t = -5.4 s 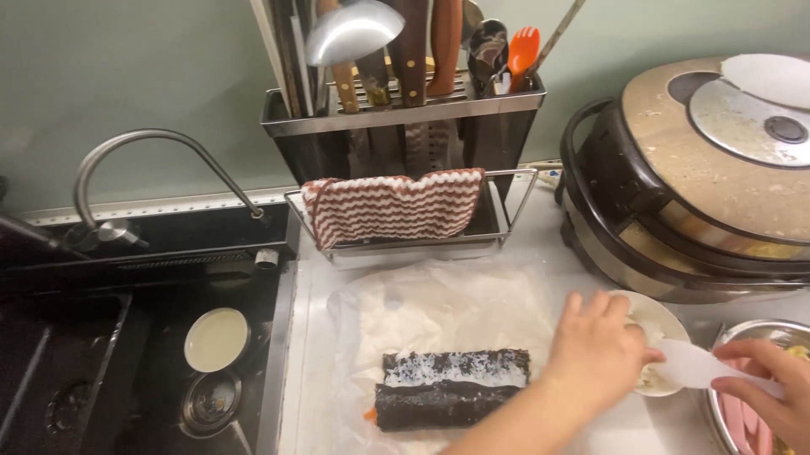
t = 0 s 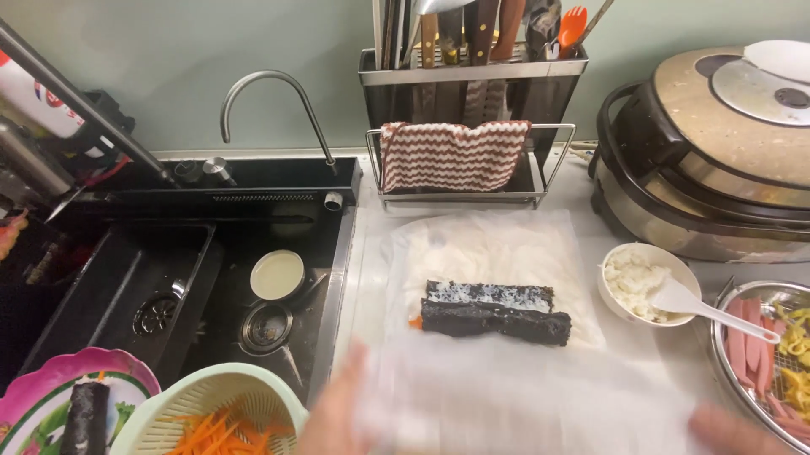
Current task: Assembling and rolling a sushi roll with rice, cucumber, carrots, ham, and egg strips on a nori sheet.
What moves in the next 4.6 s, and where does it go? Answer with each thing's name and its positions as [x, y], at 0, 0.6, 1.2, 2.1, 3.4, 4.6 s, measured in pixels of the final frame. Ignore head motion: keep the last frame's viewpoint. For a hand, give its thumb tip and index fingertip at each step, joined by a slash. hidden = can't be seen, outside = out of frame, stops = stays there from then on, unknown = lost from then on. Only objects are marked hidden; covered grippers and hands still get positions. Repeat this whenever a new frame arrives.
nori sushi roll: [494, 321] [491, 315] [489, 314] [493, 305] [489, 304] [486, 308]
translucent plastic sheet: [500, 354] [498, 267] [485, 271] [487, 267] [482, 268] [477, 262]
right hand: [726, 367]/[698, 352] [498, 343]/[500, 296] [506, 328]/[499, 297] [509, 315]/[501, 285] [503, 322]/[498, 276] [481, 219]/[483, 229]

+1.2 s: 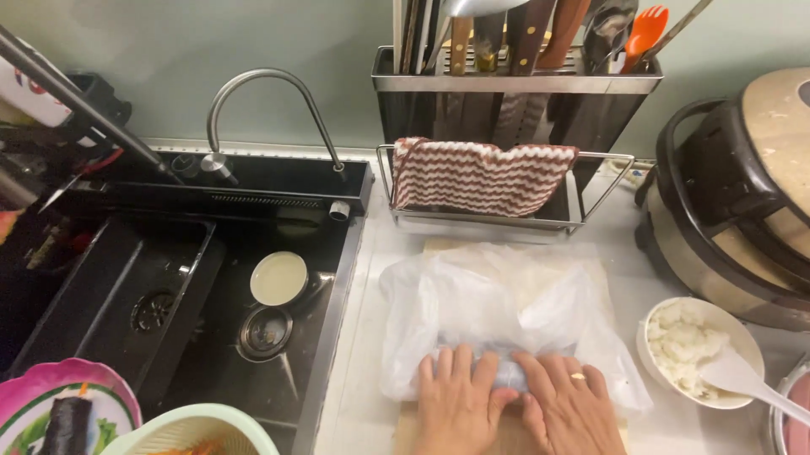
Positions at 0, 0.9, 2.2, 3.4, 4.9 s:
translucent plastic sheet: [506, 326] [509, 323] [502, 317] [498, 321] [508, 308]
left hand: [516, 393]/[490, 364] [516, 375]/[501, 343] [528, 377]/[503, 332] [512, 367]/[527, 368] [499, 372]/[496, 336]
right hand: [526, 400]/[521, 358] [530, 383]/[523, 344] [522, 385]/[520, 329] [507, 267]/[509, 277] [504, 373]/[502, 336]

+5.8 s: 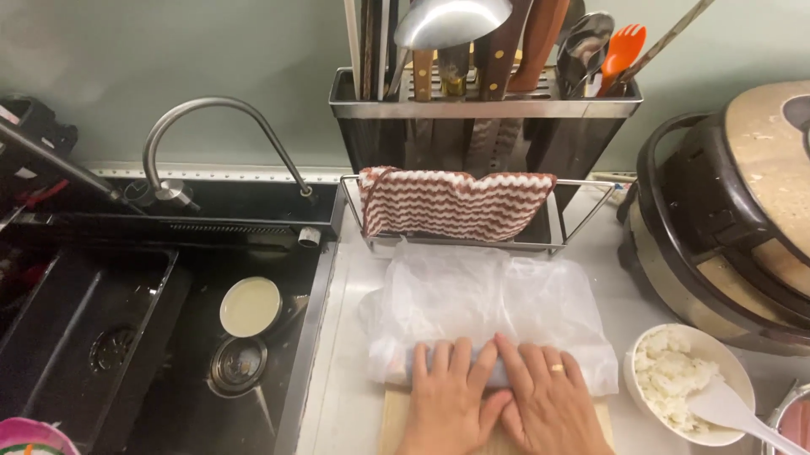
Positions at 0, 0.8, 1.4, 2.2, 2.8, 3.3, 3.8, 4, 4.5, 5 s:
nori sushi roll: [489, 367] [481, 339] [483, 326] [485, 339] [485, 415] outside outside [498, 450] [492, 395] [502, 366]
translucent plastic sheet: [487, 320] [483, 310] [486, 300] [485, 307] [489, 343] [470, 398] outside outside outside [510, 442]
left hand: [510, 395]/[492, 344] [494, 351]/[472, 319] [499, 345]/[476, 299] [494, 386]/[477, 333] [490, 449]/[500, 396] outside/[438, 408] outside outside/[491, 420] [501, 398]/[493, 355] [514, 358]/[511, 343]
right hand: [502, 400]/[502, 341] [489, 360]/[483, 303] [492, 351]/[487, 297] [501, 393]/[499, 344] [518, 283]/[523, 278] outside outside outside/[529, 423] [525, 414]/[525, 358] outside

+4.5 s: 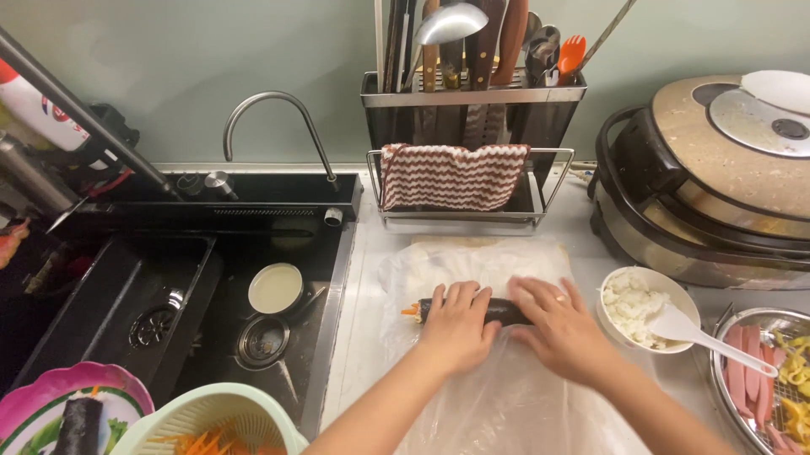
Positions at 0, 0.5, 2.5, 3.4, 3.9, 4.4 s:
nori sushi roll: [487, 312] [495, 296] [500, 377] [497, 360] [499, 379] [504, 370]
translucent plastic sheet: [496, 360] [504, 355] [495, 381] [494, 312] [489, 328] [488, 320]
left hand: [495, 322]/[487, 292] [504, 290]/[502, 284] [517, 359]/[514, 339] [484, 321]/[504, 290] [475, 297]/[505, 272] unknown
right hand: [514, 331]/[512, 285] outside/[537, 431] unknown

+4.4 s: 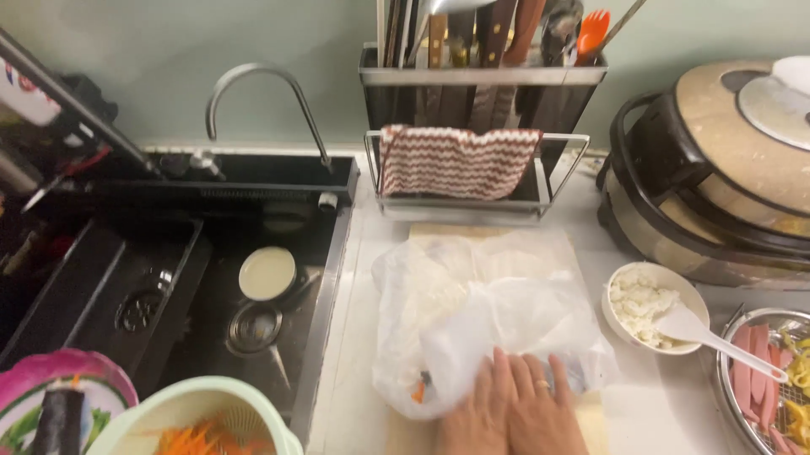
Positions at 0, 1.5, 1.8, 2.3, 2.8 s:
nori sushi roll: [504, 378] [500, 356] [502, 349] [496, 325] [498, 319]
translucent plastic sheet: [489, 322] [488, 309] [491, 303] [486, 290] [488, 284]
right hand: [496, 392]/[501, 359] [504, 376]/[499, 327] [519, 360]/[504, 326] [508, 346]/[493, 299] [505, 340]/[499, 296]

